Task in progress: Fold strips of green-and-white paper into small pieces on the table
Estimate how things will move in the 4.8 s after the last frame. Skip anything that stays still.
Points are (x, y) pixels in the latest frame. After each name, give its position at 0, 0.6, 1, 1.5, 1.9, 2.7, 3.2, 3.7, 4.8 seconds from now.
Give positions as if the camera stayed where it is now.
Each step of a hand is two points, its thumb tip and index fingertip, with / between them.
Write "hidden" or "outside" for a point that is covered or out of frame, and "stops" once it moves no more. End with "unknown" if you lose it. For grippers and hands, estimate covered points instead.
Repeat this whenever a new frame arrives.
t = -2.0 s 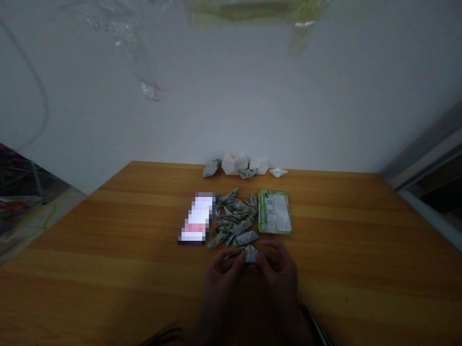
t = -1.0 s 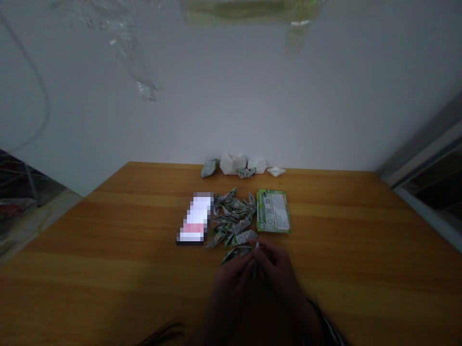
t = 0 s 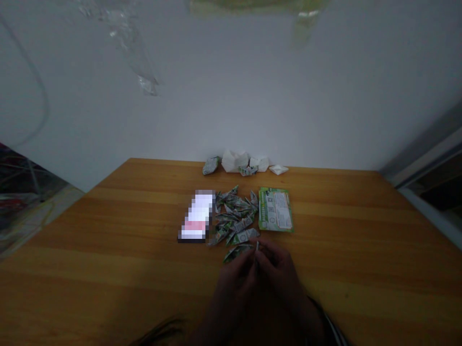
folded green-and-white paper piece: (257, 253) (249, 258) (246, 258) (243, 261) (247, 264) (246, 259) (251, 259) (249, 257) (249, 262)
left hand: (256, 268)/(261, 252) (246, 257)/(251, 245) (247, 258)/(246, 249) (237, 258)/(243, 257) (243, 258)/(249, 259) (242, 259)/(250, 257) (247, 260)/(253, 255) (235, 253)/(245, 250) (241, 264)/(250, 264)
right hand: (255, 254)/(249, 241) (258, 258)/(250, 258) (249, 261)/(247, 258) (244, 263)/(243, 260) (249, 260)/(244, 266) (248, 261)/(243, 257) (254, 255)/(251, 259) (266, 250)/(261, 251) (257, 268)/(253, 259)

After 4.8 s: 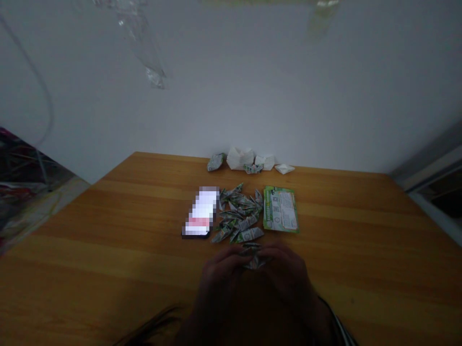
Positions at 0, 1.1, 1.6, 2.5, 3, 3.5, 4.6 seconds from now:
folded green-and-white paper piece: (254, 261) (252, 258) (252, 248) (254, 260) (254, 259) (250, 250) (246, 257)
left hand: (246, 263)/(255, 263) (249, 262)/(248, 257) (247, 247)/(249, 239) (252, 269)/(258, 249) (251, 258)/(259, 253) (242, 246)/(242, 234) (244, 249)/(247, 232)
right hand: (261, 269)/(258, 259) (262, 259)/(260, 259) (262, 249)/(258, 241) (262, 262)/(257, 255) (263, 258)/(259, 259) (264, 257)/(256, 246) (264, 266)/(258, 251)

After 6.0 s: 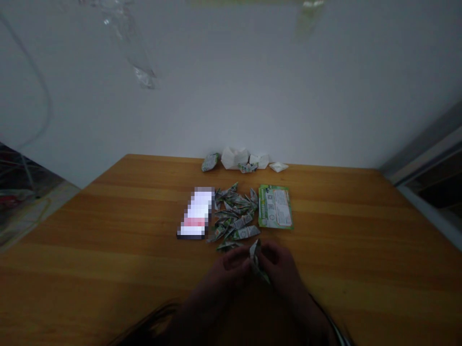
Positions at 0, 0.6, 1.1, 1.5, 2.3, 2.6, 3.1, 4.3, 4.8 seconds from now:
folded green-and-white paper piece: (257, 261) (253, 269) (251, 266) (250, 273) (257, 253) (254, 260) (245, 254) (252, 248) (253, 251)
left hand: (254, 265)/(255, 249) (251, 260)/(257, 267) (249, 258)/(255, 275) (247, 255)/(245, 278) (255, 265)/(247, 241) (255, 279)/(258, 250) (251, 264)/(244, 247) (250, 266)/(248, 238) (241, 260)/(244, 249)
right hand: (252, 252)/(252, 257) (252, 255)/(255, 259) (254, 257)/(253, 257) (255, 260)/(251, 275) (257, 250)/(251, 261) (257, 252)/(248, 266) (251, 263)/(254, 251) (258, 253)/(256, 232) (262, 253)/(264, 242)

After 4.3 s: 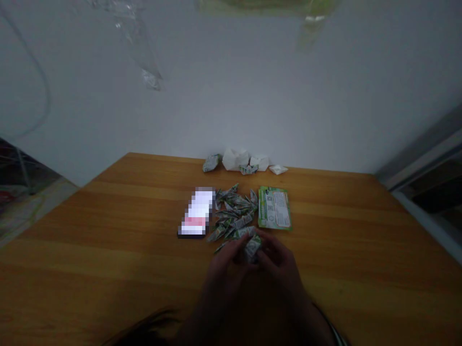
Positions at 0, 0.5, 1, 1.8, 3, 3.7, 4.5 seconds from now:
folded green-and-white paper piece: (253, 247) (253, 250) (251, 251) (245, 256) (249, 251) (251, 249) (248, 255)
left hand: (250, 265)/(248, 237) (241, 259)/(245, 248) (245, 258)/(249, 233) (239, 259)/(247, 238) (245, 254)/(250, 240) (246, 251)/(248, 257) (241, 254)/(243, 259)
right hand: (258, 252)/(257, 232) (262, 252)/(264, 241) (257, 253)/(250, 241) (254, 265)/(250, 253) (252, 257)/(250, 240) (250, 260)/(251, 243) (251, 260)/(247, 253)

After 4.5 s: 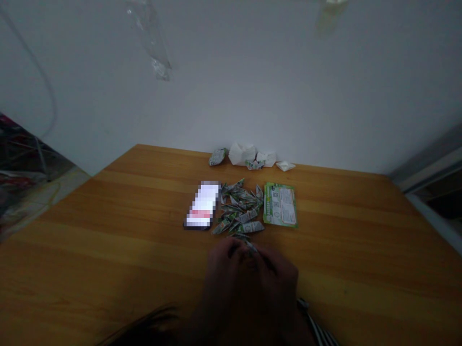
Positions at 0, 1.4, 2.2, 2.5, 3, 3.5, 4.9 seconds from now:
left hand: (245, 248)/(247, 253) (258, 250)/(249, 267) (251, 252)/(256, 254) (240, 246)/(246, 249) (254, 252)/(257, 254) (244, 242)/(245, 241) (254, 252)/(243, 246)
right hand: (256, 254)/(251, 248) (257, 254)/(250, 239) (256, 250)/(253, 252) (255, 248)/(253, 248) (258, 253)/(253, 250) (265, 244)/(263, 243) (259, 253)/(259, 245)

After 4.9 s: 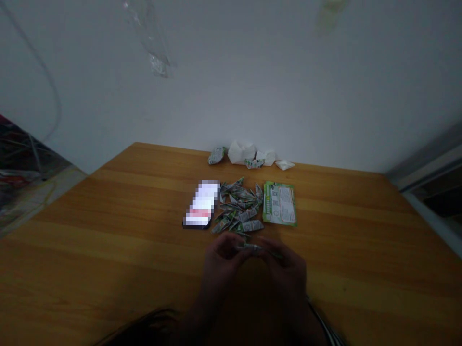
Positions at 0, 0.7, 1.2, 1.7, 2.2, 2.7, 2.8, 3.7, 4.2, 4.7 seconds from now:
folded green-and-white paper piece: (250, 247) (257, 250) (257, 269) (245, 268) (243, 271) (239, 250) (238, 255) (264, 272) (264, 272) hidden
green-and-white printed paper sheet: (279, 203) (279, 203) (279, 203) (279, 203) (279, 203) (279, 203) (279, 203) (276, 205) (245, 231) (259, 244)
left hand: (254, 250)/(243, 244) (250, 242)/(249, 252) (257, 252)/(253, 262) (243, 239)/(244, 228) (244, 242)/(244, 235) (230, 230)/(232, 222) (228, 229)/(230, 220) (232, 225)/(243, 226) (242, 249)/(248, 233) (256, 277)/(262, 255)
right hand: (259, 252)/(259, 244) (255, 249)/(249, 241) unknown

